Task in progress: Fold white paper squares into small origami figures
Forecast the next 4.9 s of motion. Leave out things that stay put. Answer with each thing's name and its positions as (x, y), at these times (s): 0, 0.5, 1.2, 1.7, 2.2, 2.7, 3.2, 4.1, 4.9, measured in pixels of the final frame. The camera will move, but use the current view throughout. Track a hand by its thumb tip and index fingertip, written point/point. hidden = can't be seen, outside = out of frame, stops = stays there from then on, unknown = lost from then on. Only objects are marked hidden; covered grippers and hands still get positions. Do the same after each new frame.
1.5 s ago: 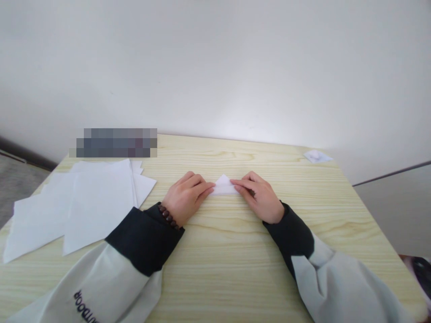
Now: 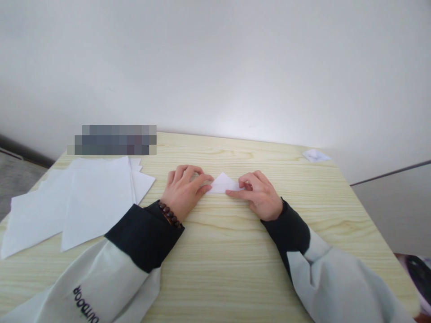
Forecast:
left hand: (210, 186)/(212, 180) (215, 190)/(222, 187) (219, 191)/(222, 186) (218, 191)/(224, 190) (215, 190)/(222, 190) (204, 181)/(211, 181) (211, 186)/(210, 176) (212, 183)/(208, 169) (218, 188)/(212, 158)
right hand: (241, 190)/(226, 195) (249, 194)/(239, 195) (234, 188)/(230, 186) (227, 194)/(223, 190) (231, 194)/(225, 192) (248, 183)/(242, 183) (241, 187)/(234, 186) (237, 190)/(231, 187) (233, 190)/(229, 194)

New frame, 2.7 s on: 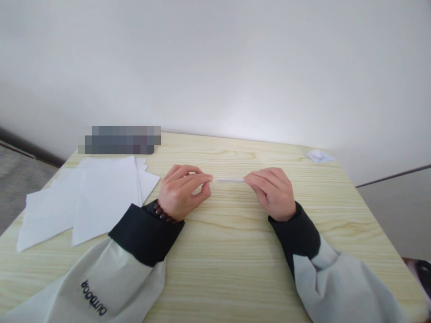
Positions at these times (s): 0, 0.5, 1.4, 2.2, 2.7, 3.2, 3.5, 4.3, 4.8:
folded white origami paper: (228, 180) (226, 182) (224, 184) (224, 185) (222, 187) (219, 183) (219, 181) (217, 185) (223, 183)
left hand: (207, 181)/(214, 181) (214, 186)/(213, 176) (215, 183)/(211, 169) (221, 187)/(215, 159) (220, 185)/(218, 174) (222, 188)/(223, 182) (219, 185)/(221, 180) (219, 186)/(225, 182) (219, 184)/(225, 185)
right hand: (250, 183)/(244, 183) (243, 187)/(237, 185) (239, 190)/(233, 187) (236, 190)/(231, 194) (241, 185)/(236, 178) (237, 184)/(232, 182) (237, 184)/(235, 181) (236, 185)/(230, 181) (235, 185)/(232, 185)

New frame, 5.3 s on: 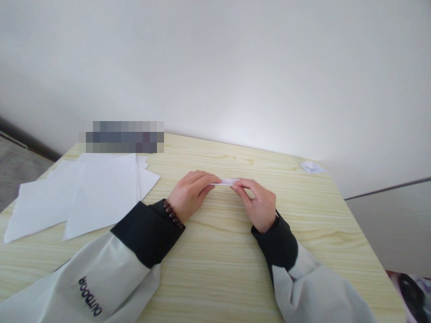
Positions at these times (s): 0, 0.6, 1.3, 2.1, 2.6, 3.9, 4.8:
folded white origami paper: (223, 183) (225, 186) (222, 184) (218, 202) (208, 210) stops
left hand: (216, 184)/(221, 183) (222, 191)/(226, 189) (217, 186)/(222, 181) (227, 199)/(226, 192) (225, 196)/(223, 201) (225, 199)/(224, 202) (225, 203)/(224, 205)
right hand: (235, 187)/(232, 186) (231, 192)/(227, 189) (235, 190)/(229, 188) (235, 191)/(233, 188) (231, 201)/(227, 198) (233, 204)/(228, 211) (232, 204)/(229, 213)

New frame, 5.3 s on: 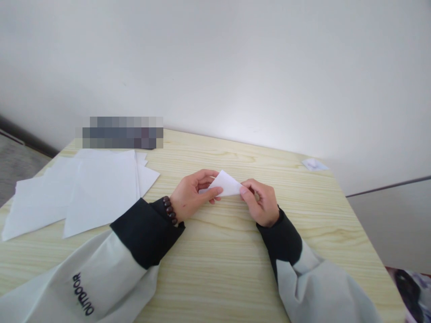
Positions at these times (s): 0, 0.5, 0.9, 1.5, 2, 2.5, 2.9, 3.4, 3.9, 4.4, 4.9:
folded white origami paper: (224, 185) (222, 183) (224, 186) (237, 189) (236, 190) stops
left hand: (226, 192)/(220, 178) (223, 185)/(218, 176) (225, 191)/(222, 181) (225, 188)/(223, 184) (222, 184)/(219, 181) (224, 190)/(224, 186) (221, 189)/(221, 191) (222, 189)/(218, 181) (221, 188)/(218, 188) (223, 180)/(219, 185) (224, 190)/(221, 193)
right hand: (242, 189)/(241, 198) (241, 191)/(238, 201) (238, 192)/(235, 193) (235, 193)/(232, 191) (235, 194)/(229, 192) (235, 194)/(229, 192) (233, 194)/(227, 192) (234, 194)/(228, 193) (233, 190)/(231, 180) (235, 192)/(231, 185) (234, 191)/(230, 185)

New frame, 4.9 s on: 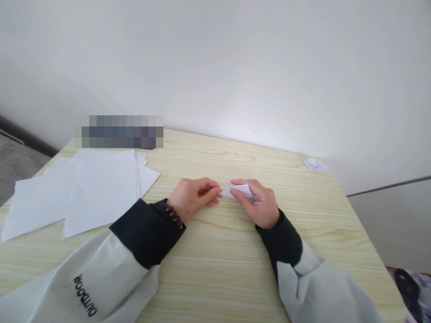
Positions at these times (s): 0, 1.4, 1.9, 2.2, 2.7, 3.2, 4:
folded white origami paper: (234, 191) (229, 175) (229, 177) (229, 178) (227, 177) (224, 188) (227, 191)
left hand: (225, 190)/(222, 193) (219, 179)/(216, 181) (220, 182)/(216, 184) (220, 182)/(216, 184) (222, 187)/(219, 168) (223, 188)/(222, 176) (225, 190)/(224, 177)
right hand: (235, 191)/(230, 185) (244, 182)/(238, 188) (242, 183)/(238, 187) (242, 183)/(237, 185) (244, 184)/(239, 175) (232, 196)/(229, 187) (235, 192)/(230, 185)

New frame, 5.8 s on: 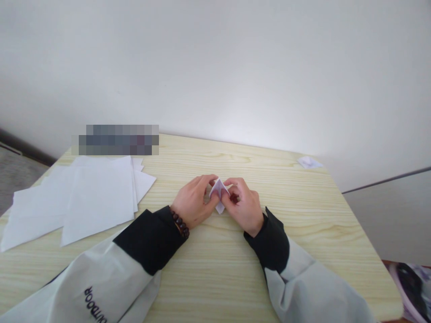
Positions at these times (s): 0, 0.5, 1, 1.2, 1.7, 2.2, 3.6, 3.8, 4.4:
folded white origami paper: (220, 193) (218, 188) (214, 196) (213, 198) (220, 198) (216, 205) (214, 201) (215, 201) (217, 194)
left hand: (214, 192)/(218, 179) (217, 187)/(217, 175) (214, 185)/(216, 181) (217, 190)/(217, 182) (217, 183)/(219, 190) (219, 189)/(220, 188) (215, 183)/(215, 184) (215, 183)/(216, 182) (219, 193)/(220, 188)
right hand: (223, 195)/(223, 187) (227, 192)/(223, 183) (227, 197)/(216, 192) (227, 197)/(216, 194) (223, 195)/(219, 192) (227, 197)/(220, 195) (219, 197)/(222, 206) (221, 196)/(225, 207) (226, 190)/(231, 209)

